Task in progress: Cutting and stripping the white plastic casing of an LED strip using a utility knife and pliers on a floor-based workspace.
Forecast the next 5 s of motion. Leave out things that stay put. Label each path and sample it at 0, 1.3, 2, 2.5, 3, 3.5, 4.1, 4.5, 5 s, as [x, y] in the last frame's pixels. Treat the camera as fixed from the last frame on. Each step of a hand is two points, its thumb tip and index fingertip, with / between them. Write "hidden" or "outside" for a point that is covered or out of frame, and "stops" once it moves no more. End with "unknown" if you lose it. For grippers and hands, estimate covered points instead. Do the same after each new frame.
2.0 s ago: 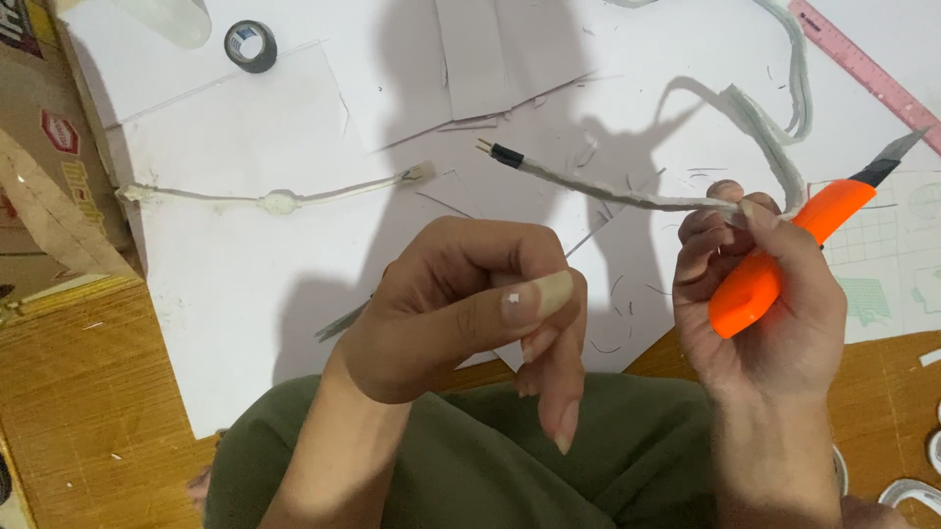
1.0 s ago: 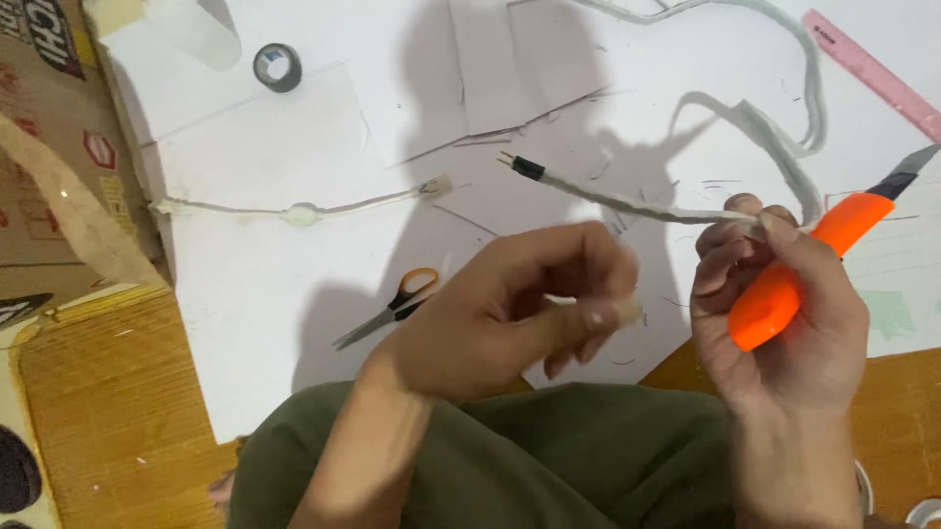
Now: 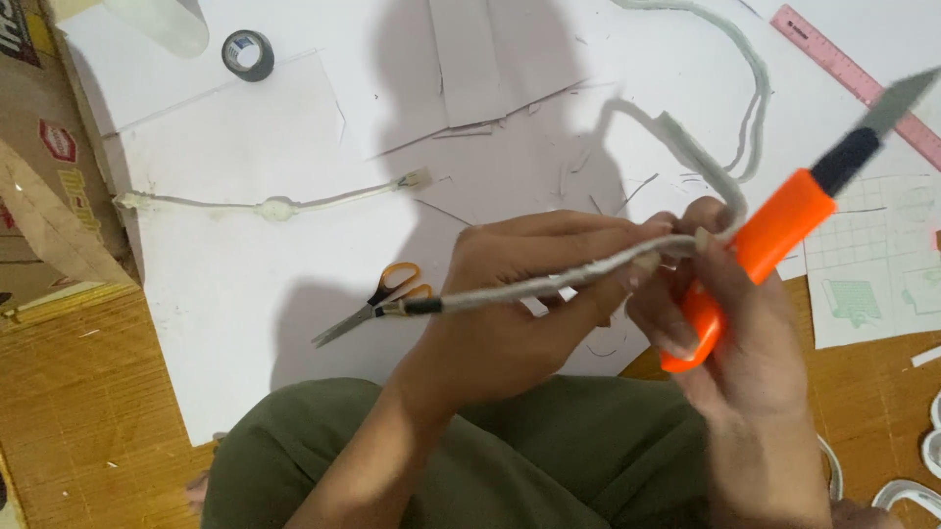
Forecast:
orange and black utility knife: [787, 217] [811, 212] [797, 209] [774, 222] [702, 344] [674, 355] [663, 359] [690, 349] [712, 322]
white LED strip with black-taped pin end: [712, 173] [722, 178] [682, 179] [633, 171] [658, 175] [657, 174] [646, 171] [640, 171] [637, 178]
left hand: [637, 284]/[661, 238] [637, 275]/[682, 327] [620, 225]/[613, 286] [587, 207]/[598, 271] [602, 221]/[597, 281] [603, 214]/[598, 271] [601, 205]/[598, 265] stops
right hand: [705, 243]/[691, 236] [770, 257]/[764, 206] [720, 246]/[733, 243] [817, 205]/[717, 252] [686, 367]/[661, 397] [656, 374]/[653, 415] [643, 378]/[658, 431] [663, 387]/[661, 377] [695, 353]/[698, 326]

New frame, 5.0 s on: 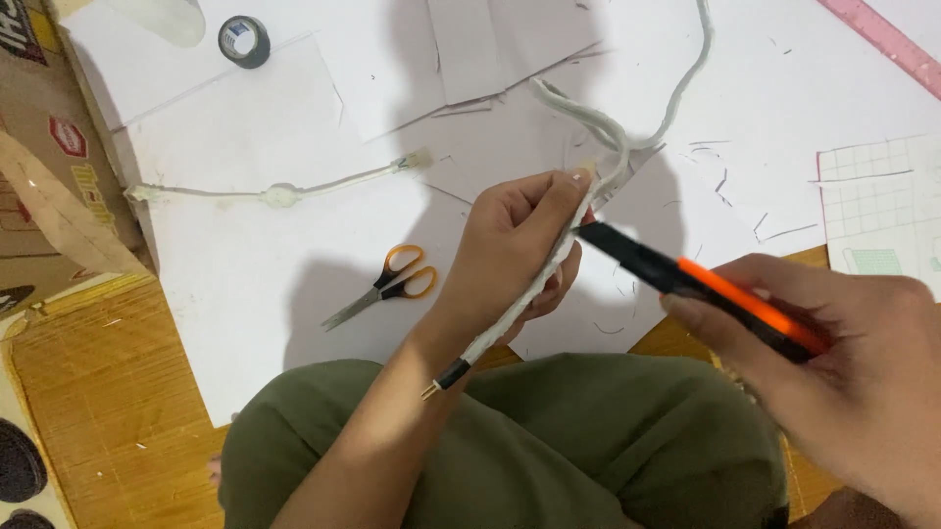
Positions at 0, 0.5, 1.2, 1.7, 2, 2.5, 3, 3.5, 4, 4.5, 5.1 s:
orange and black utility knife: [709, 292] [708, 298] [768, 169] outside [781, 169] outside [655, 283] [643, 328] [612, 366] [623, 281] [597, 283]
white LED strip with black-taped pin end: [620, 143] [626, 144] [694, 146] [926, 96] [750, 156] outside [614, 253] [533, 374] [517, 403] [538, 398] [530, 397]
left hand: [581, 177]/[585, 231] [583, 176]/[587, 232] [616, 233]/[614, 282] [579, 133]/[613, 174] [473, 199]/[503, 222] [498, 156]/[536, 178] [184, 164]/[328, 173] [286, 108]/[386, 225] [379, 112]/[431, 251] [524, 213]/[587, 119] [522, 216]/[587, 123]
right hand: [691, 325]/[695, 298] [690, 339]/[688, 321] [703, 171]/[724, 186] [843, 117]/[883, 154] [815, 110]/[792, 106] outside [673, 219]/[649, 278] [574, 362]/[603, 377] [593, 399]/[561, 392] [623, 297]/[618, 330] [599, 305]/[616, 362]

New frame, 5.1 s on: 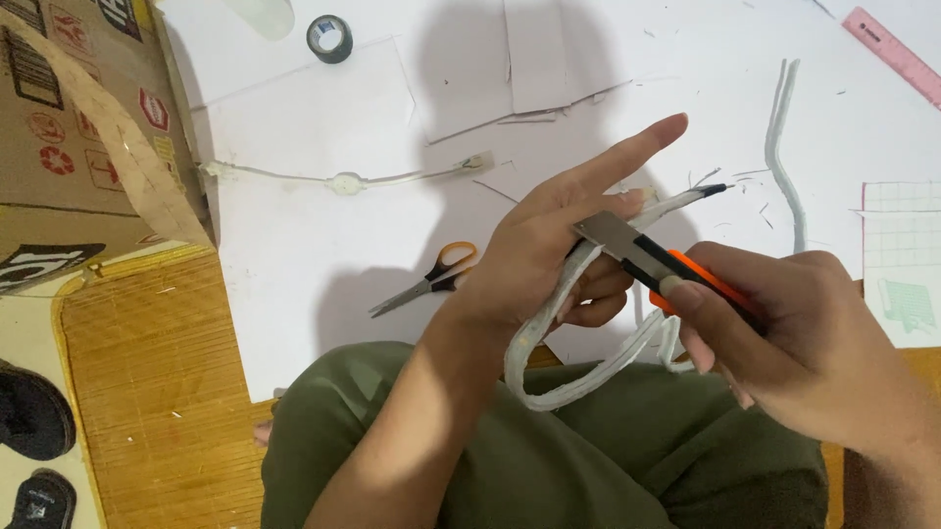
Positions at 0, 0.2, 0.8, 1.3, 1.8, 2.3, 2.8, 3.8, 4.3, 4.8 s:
orange and black utility knife: [672, 273] [664, 271] [657, 267] [654, 269] [646, 269] [639, 259] [635, 262] [634, 251] [630, 259] [620, 270]
left hand: [628, 197]/[683, 125] [625, 191]/[676, 123] [624, 188]/[680, 124] [615, 185]/[674, 111] [616, 177]/[667, 101] [611, 168]/[662, 107] [615, 171]/[662, 107] [598, 161]/[652, 98] [601, 160]/[648, 95] [612, 175]/[654, 109]
right hand: [674, 293]/[685, 350] [660, 291]/[686, 357] [658, 285]/[674, 349] [653, 288]/[671, 350] [646, 287]/[665, 353] [643, 275]/[640, 328] [633, 280]/[641, 332] [639, 269]/[641, 324] [627, 276]/[636, 327] [623, 287]/[625, 332]

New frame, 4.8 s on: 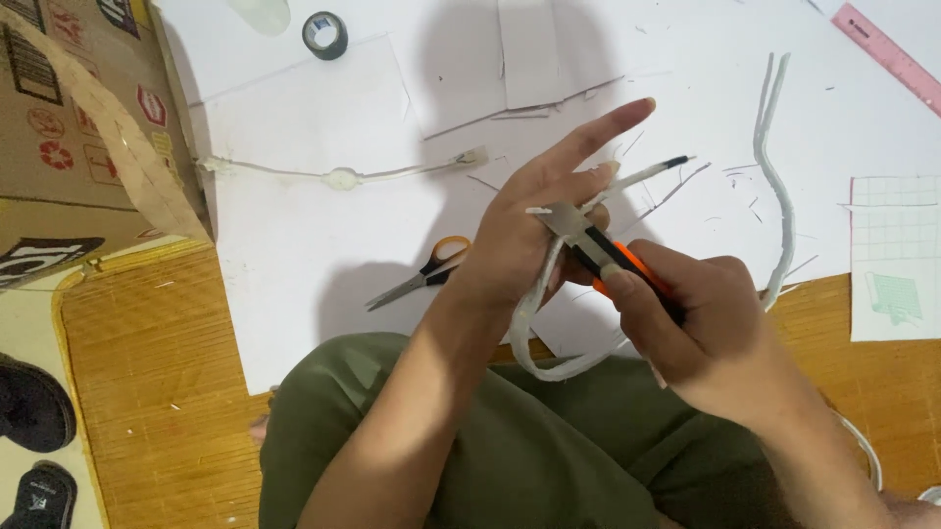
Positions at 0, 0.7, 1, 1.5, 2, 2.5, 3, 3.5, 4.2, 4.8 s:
orange and black utility knife: [613, 264] [607, 264] [601, 273] [601, 270] [603, 285] [629, 240] [626, 245] [607, 259] [596, 275] [606, 264]
white LED strip with black-taped pin end: [593, 357] [586, 351] [584, 349] [584, 352] [583, 347] [586, 345] [589, 340] [582, 340] stops
left hand: [604, 169]/[647, 104] [594, 162]/[641, 90] [585, 158]/[637, 91] [591, 164]/[640, 96] [592, 160]/[641, 97] [598, 157]/[662, 109] [593, 155]/[651, 104] [587, 152]/[638, 91] [584, 159]/[644, 90] [583, 161]/[643, 89]
right hand: [616, 281]/[618, 326] [605, 284]/[606, 323] [600, 290]/[616, 331] [602, 290]/[616, 330] [595, 299]/[596, 326] [635, 263]/[615, 293] [629, 265]/[626, 295] [609, 278]/[619, 321] [592, 291]/[601, 317] [605, 283]/[626, 321]

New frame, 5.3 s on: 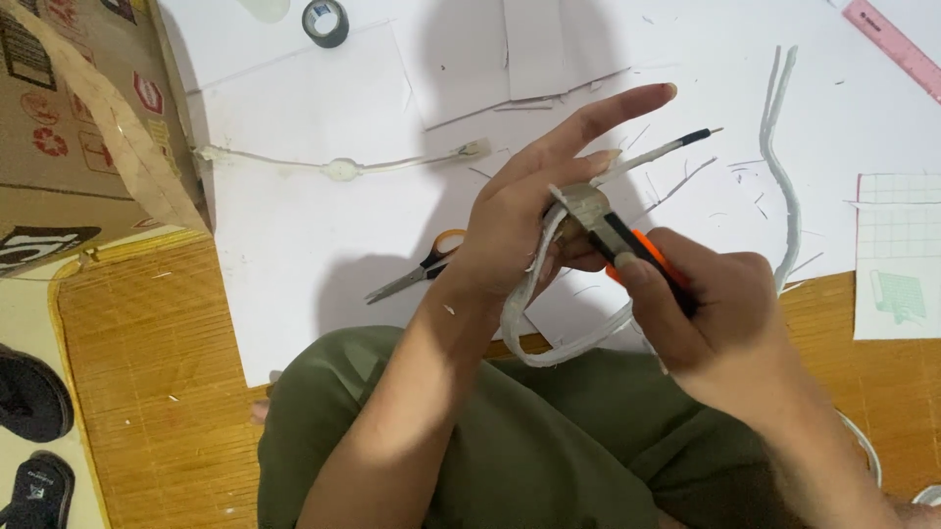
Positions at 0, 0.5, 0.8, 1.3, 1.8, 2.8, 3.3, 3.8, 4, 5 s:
orange and black utility knife: [628, 247] [623, 264] [628, 264] [618, 273] [623, 262] [621, 247] [614, 256] [614, 256] [621, 248] [618, 244]
right hand: [633, 269]/[638, 306] [632, 286]/[641, 320] [624, 286]/[627, 324] [617, 291]/[622, 324] [618, 281]/[629, 323] [627, 268]/[631, 303] [617, 276]/[629, 314] [613, 275]/[622, 314] [625, 267]/[625, 301] [621, 263]/[621, 299]

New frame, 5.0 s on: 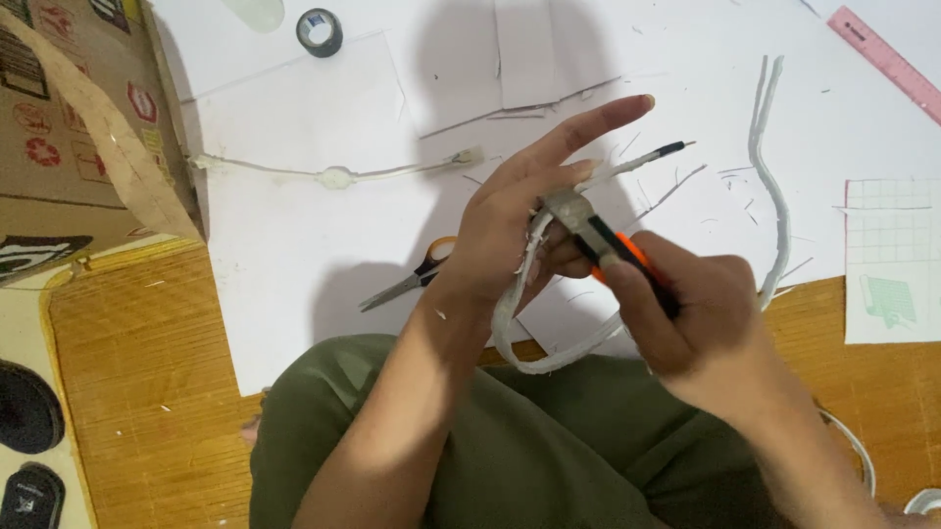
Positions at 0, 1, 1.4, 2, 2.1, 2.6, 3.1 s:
orange and black utility knife: [612, 250] [618, 247] [616, 246] [604, 261] [608, 250] [648, 263] [702, 291]
white LED strip with black-taped pin end: [582, 345] [583, 345] [582, 345] [579, 347] [580, 344] [578, 348] [620, 282]
left hand: [586, 162]/[644, 102] [584, 166]/[643, 104] [584, 163]/[642, 103] [577, 165]/[630, 96] [579, 169]/[640, 102] [559, 147]/[603, 89] [497, 92]/[521, 141]
right hand: [614, 268]/[615, 304] [621, 268]/[629, 304] [620, 268]/[626, 305] [602, 279]/[617, 320] [614, 270]/[595, 292] [614, 299]/[588, 281] [625, 294]/[665, 313]

